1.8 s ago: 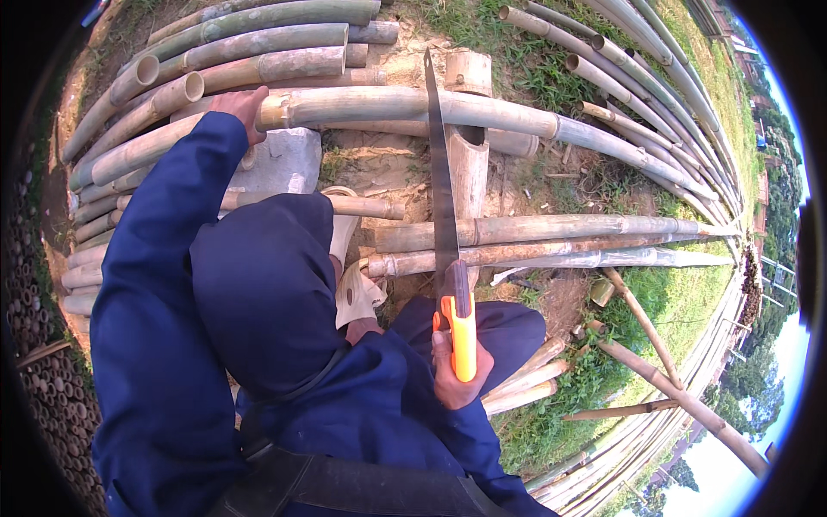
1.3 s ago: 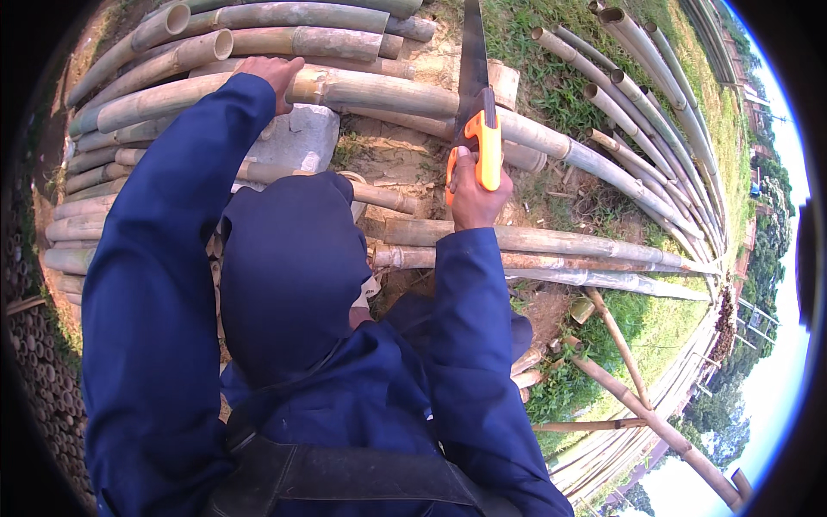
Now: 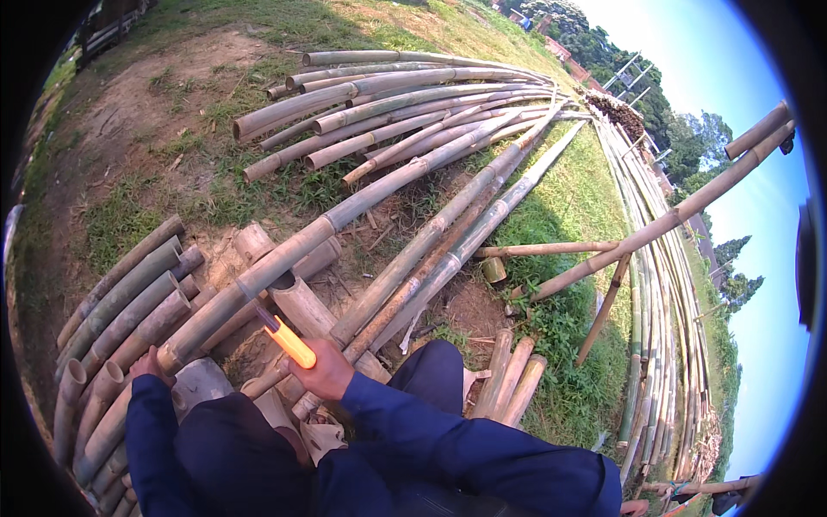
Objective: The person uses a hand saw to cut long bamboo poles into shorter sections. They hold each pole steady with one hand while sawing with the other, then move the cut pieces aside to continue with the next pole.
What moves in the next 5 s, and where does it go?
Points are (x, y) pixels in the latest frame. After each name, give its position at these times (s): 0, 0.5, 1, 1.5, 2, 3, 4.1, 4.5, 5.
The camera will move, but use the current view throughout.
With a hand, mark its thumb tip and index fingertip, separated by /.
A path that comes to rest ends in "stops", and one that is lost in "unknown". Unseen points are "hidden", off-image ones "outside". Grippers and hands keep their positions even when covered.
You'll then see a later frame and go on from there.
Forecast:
hand saw with orange handle: (267, 318) (257, 287) (259, 295) (298, 337) (252, 284) (317, 354) (249, 280) (309, 347) (332, 377)
right hand: (292, 367)/(299, 363) (286, 340)/(292, 339) (293, 349)/(296, 346) (329, 384)/(330, 378) (279, 326)/(285, 331) (355, 404)/(350, 391) (274, 329)/(283, 333) (338, 390)/(337, 383) (367, 424)/(365, 412)

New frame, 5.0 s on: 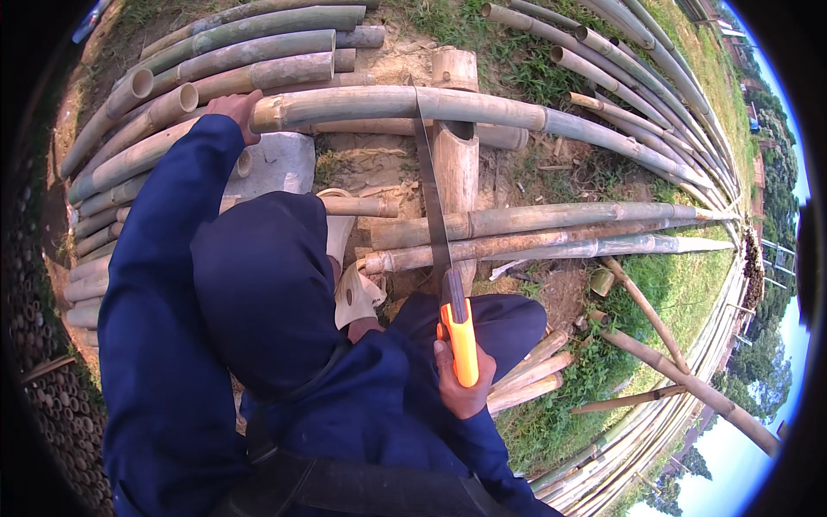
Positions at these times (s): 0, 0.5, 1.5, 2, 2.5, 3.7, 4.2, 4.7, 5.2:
hand saw with orange handle: (443, 258) (434, 187) (437, 113) (434, 209) (439, 254) (434, 209) (433, 207) (421, 112) (438, 191)
long bamboo pole: (544, 119) (546, 120) (563, 133) (542, 118) (550, 121) (545, 116) (544, 113) (543, 118) (549, 120)
short thick bamboo section: (266, 114) (269, 111) (275, 110) (265, 116) (263, 115) (264, 115) (259, 117) (264, 133) (262, 131)
left hand: (252, 135)/(255, 104) (252, 133)/(254, 102) (258, 134)/(261, 101) (253, 142)/(257, 107) (252, 136)/(254, 104) (250, 139)/(255, 106) (250, 138)/(253, 106) (252, 155)/(257, 122) (252, 153)/(255, 121)
right hand: (437, 331)/(444, 317) (428, 264)/(434, 260) (425, 175)/(433, 188) (429, 271)/(435, 266) (435, 324)/(440, 313) (430, 269)/(433, 266) (429, 272)/(435, 259) (415, 185)/(420, 189) (440, 272)/(446, 261)

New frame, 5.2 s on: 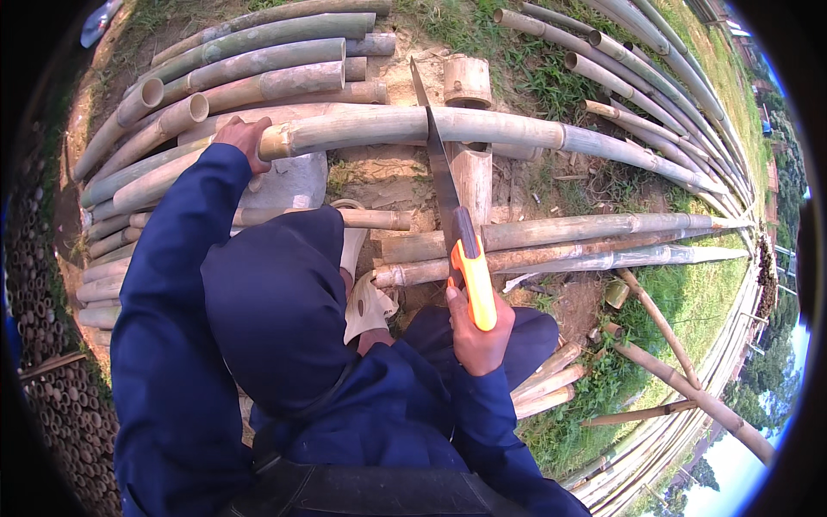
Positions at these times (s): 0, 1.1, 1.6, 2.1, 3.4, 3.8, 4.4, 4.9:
hand saw with orange handle: (450, 207) (456, 248) (460, 243) (455, 223) (484, 231) (563, 239) (589, 279) (636, 362)
short thick bamboo section: (274, 141) (278, 147) (278, 150) (273, 152) (255, 165) (166, 193) (169, 216) (147, 293)
left hand: (263, 164)/(267, 131) (267, 159)/(271, 124) (266, 159)/(272, 122) (261, 161)/(267, 126) (269, 162)/(272, 125) (177, 197)/(181, 155) (155, 196)/(150, 172) (251, 197)/(256, 167)
right hand: (451, 290)/(457, 278) (449, 321)/(456, 312) (458, 309)/(465, 303) (453, 289)/(459, 280) (489, 334)/(490, 331) (547, 344)/(542, 354) (551, 357)/(548, 364) (586, 398)/(582, 404)

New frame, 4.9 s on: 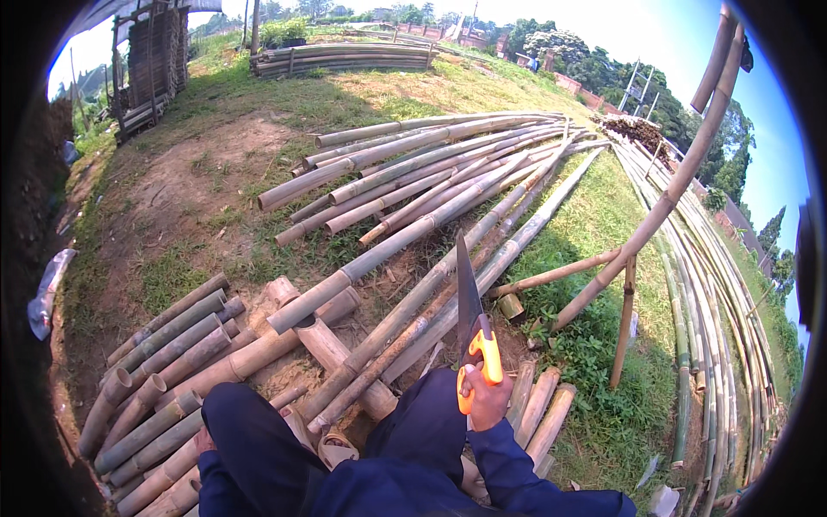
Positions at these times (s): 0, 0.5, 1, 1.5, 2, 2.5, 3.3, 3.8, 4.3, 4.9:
hand saw with orange handle: (472, 317) (536, 365) (533, 373) (512, 372) (523, 364) (516, 353) (506, 350) (507, 356) (506, 348) (532, 355)
thin bamboo measuring stick: (287, 397) (287, 397) (287, 397) (201, 430) (182, 403) (206, 409) (238, 445) (225, 464) (309, 391) (313, 389)
left hand: (224, 438)/(216, 416) (248, 420)/(244, 398) (243, 418)/(239, 398) (244, 410)/(236, 393) (201, 388)/(189, 362) (244, 383)/(248, 364) (268, 419)/(262, 406) (302, 429)/(297, 420) (300, 399)/(299, 388) (324, 315)/(309, 293)
right hand: (476, 369)/(481, 375) (519, 379)/(524, 379) (525, 382)/(531, 382) (540, 373)/(538, 379) (535, 350)/(533, 352) (530, 339)/(528, 346) (519, 344)/(518, 350) (515, 353)/(518, 354) (513, 356)/(517, 353) (534, 378)/(537, 378)

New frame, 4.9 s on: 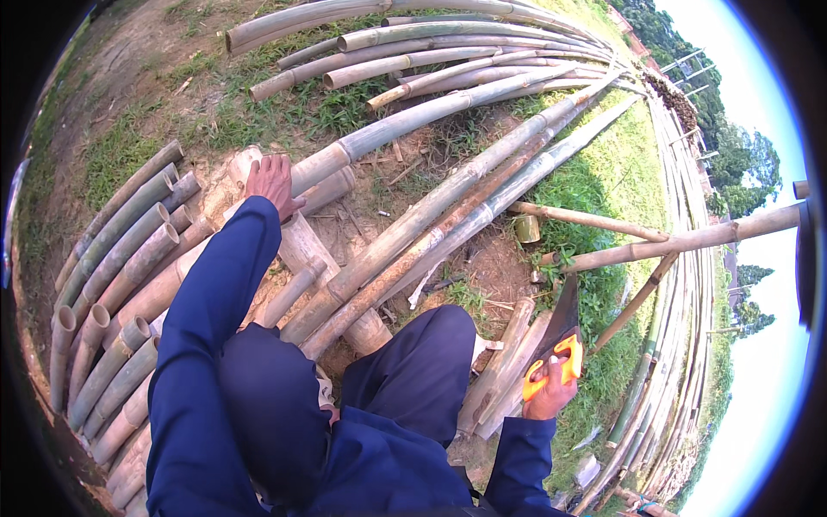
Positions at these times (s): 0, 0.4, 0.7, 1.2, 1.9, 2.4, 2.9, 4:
hand saw with orange handle: (561, 330) (564, 331) (555, 327) (550, 298) (556, 309) (548, 305) (562, 303) (551, 299)
long bamboo pole: (351, 147) (366, 149) (321, 171) (265, 205) (228, 247) stops
thin bamboo measuring stick: (278, 306) (278, 306) (278, 306) (278, 306) (201, 384) (123, 330) (115, 332) (128, 328)
left hand: (300, 201)/(282, 170) (303, 209)/(290, 178) (212, 278)/(195, 245) (120, 407)/(95, 384) (223, 371)/(211, 356) (138, 342)/(117, 320) (125, 344)/(108, 322) (139, 346)/(123, 325)
right hand: (555, 358)/(558, 358) (556, 363)/(559, 366) (553, 355)/(556, 357) (553, 321)/(556, 319) (566, 316)/(567, 304) (559, 313)/(558, 310) (566, 315)/(567, 310) (563, 322)/(563, 311)

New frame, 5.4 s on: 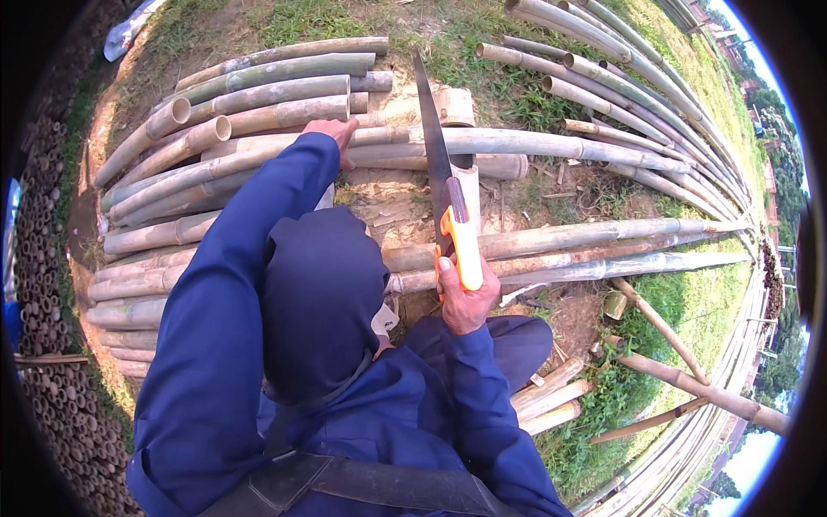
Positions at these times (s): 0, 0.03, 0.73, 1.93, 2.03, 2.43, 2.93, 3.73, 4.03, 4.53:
hand saw with orange handle: (443, 184) (440, 181) (424, 168) (420, 121) (418, 147) (423, 125) (421, 143) (421, 198) (420, 166) (416, 144)
long bamboo pole: (472, 140) (472, 140) (453, 129) (451, 129) (446, 128) (453, 128) (449, 128) (438, 126) (445, 126) (447, 129)
left hand: (346, 168)/(352, 125) (346, 168)/(351, 125) (346, 163)/(350, 122) (350, 159)/(355, 120) (348, 156)/(352, 120) (351, 157)/(356, 119) (350, 154)/(354, 117) (378, 140)/(349, 124) stops
right hand: (442, 261)/(446, 261) (439, 257)/(443, 257) (425, 238)/(429, 236) (410, 192)/(414, 201) (409, 219)/(413, 224) (412, 198)/(416, 203) (411, 215)/(415, 220) (417, 265)/(421, 262) (411, 238)/(414, 238) (412, 202)/(415, 205)

